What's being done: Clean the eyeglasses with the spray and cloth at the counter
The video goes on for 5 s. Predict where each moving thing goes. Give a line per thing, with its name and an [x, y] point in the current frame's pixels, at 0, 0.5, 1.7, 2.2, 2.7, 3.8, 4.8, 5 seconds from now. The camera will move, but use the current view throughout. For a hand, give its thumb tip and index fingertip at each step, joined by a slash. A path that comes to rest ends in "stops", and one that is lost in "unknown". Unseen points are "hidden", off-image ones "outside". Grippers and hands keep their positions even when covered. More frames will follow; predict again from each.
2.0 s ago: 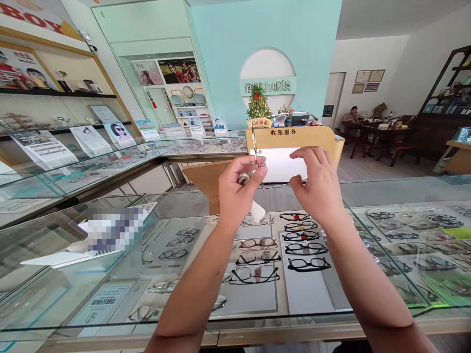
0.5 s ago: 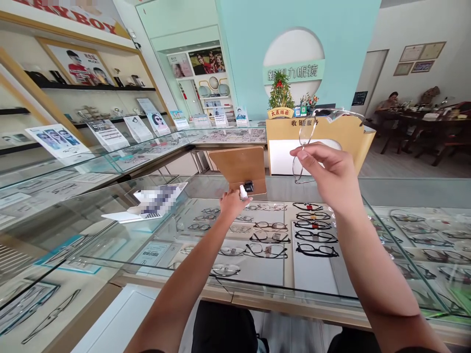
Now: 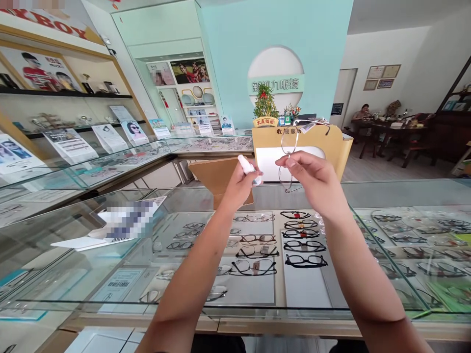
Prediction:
thin metal-framed eyeglasses: [290, 157] [265, 172] [280, 161] [272, 168] [270, 167] [270, 169] [274, 165] [272, 165]
small white spray bottle: [249, 171] [235, 178] [218, 180] [229, 206] stops
beige cleaning cloth: [226, 242] [226, 242] [226, 242] [213, 237] [207, 233] [198, 216] [261, 199] [257, 198]
left hand: [258, 173]/[255, 169] [226, 152]/[248, 184] [229, 183]/[229, 181] [235, 212]/[234, 205] [222, 218]/[214, 214] [204, 201]/[197, 206] [261, 170]/[264, 179] [270, 178]/[263, 179]
right hand: [286, 159]/[280, 170] [261, 175]/[257, 183] [279, 158]/[274, 164] [273, 164]/[269, 168] stops

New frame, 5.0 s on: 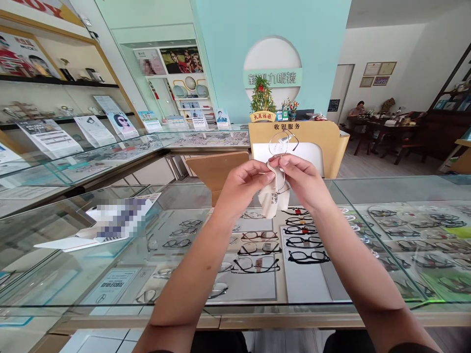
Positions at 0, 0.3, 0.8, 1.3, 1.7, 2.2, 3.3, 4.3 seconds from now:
thin metal-framed eyeglasses: [280, 160] [277, 159] [276, 159] [278, 157] [274, 159] [274, 159] [265, 177] [272, 181]
beige cleaning cloth: [273, 195] [271, 196] [272, 185] [276, 183] [272, 183] [266, 181] [258, 175] [260, 175]
left hand: [278, 174]/[269, 174] [282, 176]/[275, 173] [287, 176]/[282, 181] [284, 175]/[279, 185] [274, 166]/[269, 186] [280, 170]/[273, 180] [269, 173]/[266, 171] [267, 168]/[264, 166]
right hand: [280, 160]/[274, 166] [279, 161]/[271, 165] [278, 162]/[269, 166] [282, 156]/[273, 161] [276, 161]/[266, 163] [274, 161]/[260, 164] [267, 174]/[267, 189] [268, 172]/[267, 187]

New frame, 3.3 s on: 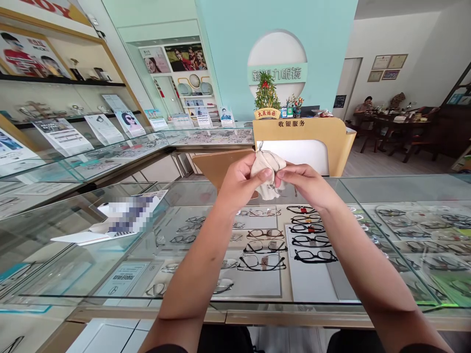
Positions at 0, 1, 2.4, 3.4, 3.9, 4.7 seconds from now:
thin metal-framed eyeglasses: [274, 175] [281, 179] [286, 173] [287, 167] [295, 161] [277, 142]
beige cleaning cloth: [267, 173] [269, 173] [205, 232] [202, 230] [197, 228] [197, 228]
left hand: [278, 170]/[274, 168] [276, 166]/[272, 163] [216, 212]/[212, 209] [274, 175]/[269, 140] [275, 171]/[262, 144] [261, 160]/[230, 132]
right hand: [276, 172]/[275, 188] [277, 170]/[275, 185] [287, 168]/[283, 178] [289, 166]/[289, 187] [304, 167]/[301, 159] [300, 160]/[321, 126]

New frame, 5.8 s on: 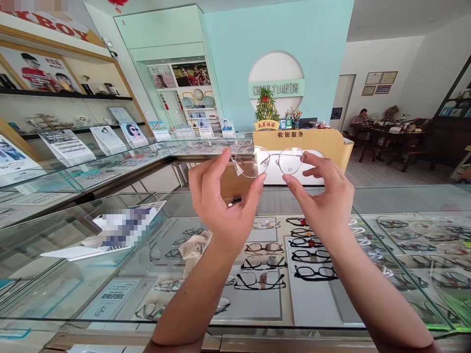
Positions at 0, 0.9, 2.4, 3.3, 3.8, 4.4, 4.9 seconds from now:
left hand: [261, 176]/[230, 150] [263, 175]/[234, 148] [261, 174]/[232, 150] [261, 175]/[232, 152] [263, 174]/[236, 150] [268, 179]/[237, 152] [270, 182]/[233, 155]
right hand: [285, 176]/[299, 157] [292, 178]/[315, 152] [291, 179]/[313, 151] [317, 167]/[313, 157] [318, 161]/[312, 159] [317, 160]/[316, 164] [315, 160]/[313, 163]

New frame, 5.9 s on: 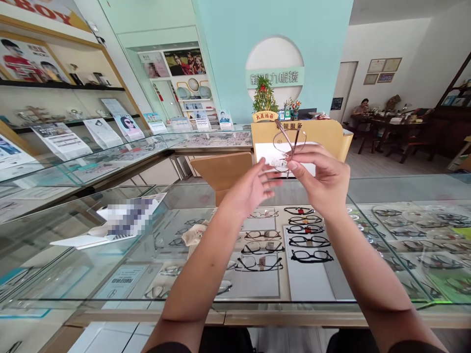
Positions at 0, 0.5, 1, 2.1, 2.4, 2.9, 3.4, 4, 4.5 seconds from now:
thin metal-framed eyeglasses: [288, 154] [257, 204] [254, 215] [255, 217] [257, 210] [285, 191] [288, 198] [281, 203] [284, 201]
left hand: [268, 156]/[273, 168] [227, 188]/[224, 200] [251, 205]/[246, 211] [249, 216]/[251, 218] [250, 209]/[252, 212] [269, 202]/[269, 204] [275, 212]/[275, 208] [282, 218]/[280, 208] [282, 218]/[282, 211]
right hand: [289, 164]/[285, 163] [267, 208]/[265, 213] [268, 221]/[267, 226] [270, 227]/[269, 232] [269, 218]/[271, 223] [286, 201]/[294, 211] [290, 204]/[293, 214] [287, 208]/[289, 214] [308, 193]/[310, 187]

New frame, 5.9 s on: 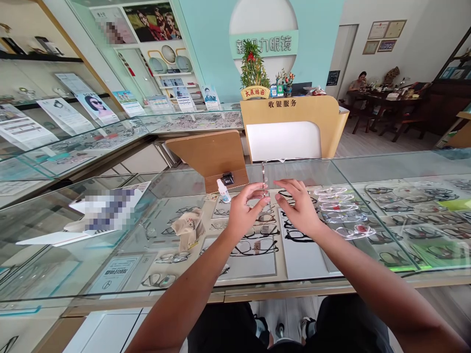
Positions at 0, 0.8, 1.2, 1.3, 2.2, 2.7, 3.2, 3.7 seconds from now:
thin metal-framed eyeglasses: [265, 183] [292, 182] [294, 181] [294, 181] [280, 190] [271, 198] [276, 193] [278, 191]
small white spray bottle: [223, 191] [223, 191] [223, 191] [223, 192] [244, 196] [248, 196] [244, 195] [257, 204]
left hand: [270, 199]/[264, 187] [251, 195]/[251, 196] [220, 180]/[212, 179] [225, 182]/[213, 180] [257, 194]/[252, 202] [251, 191]/[256, 200] [234, 184]/[249, 199] [266, 201]/[259, 207]
right hand: [280, 196]/[272, 184] [285, 190]/[281, 189] [287, 188]/[283, 188] [287, 188]/[284, 188] [276, 199]/[273, 201] [270, 206]/[265, 210] [277, 198]/[272, 199] [280, 194]/[275, 193]

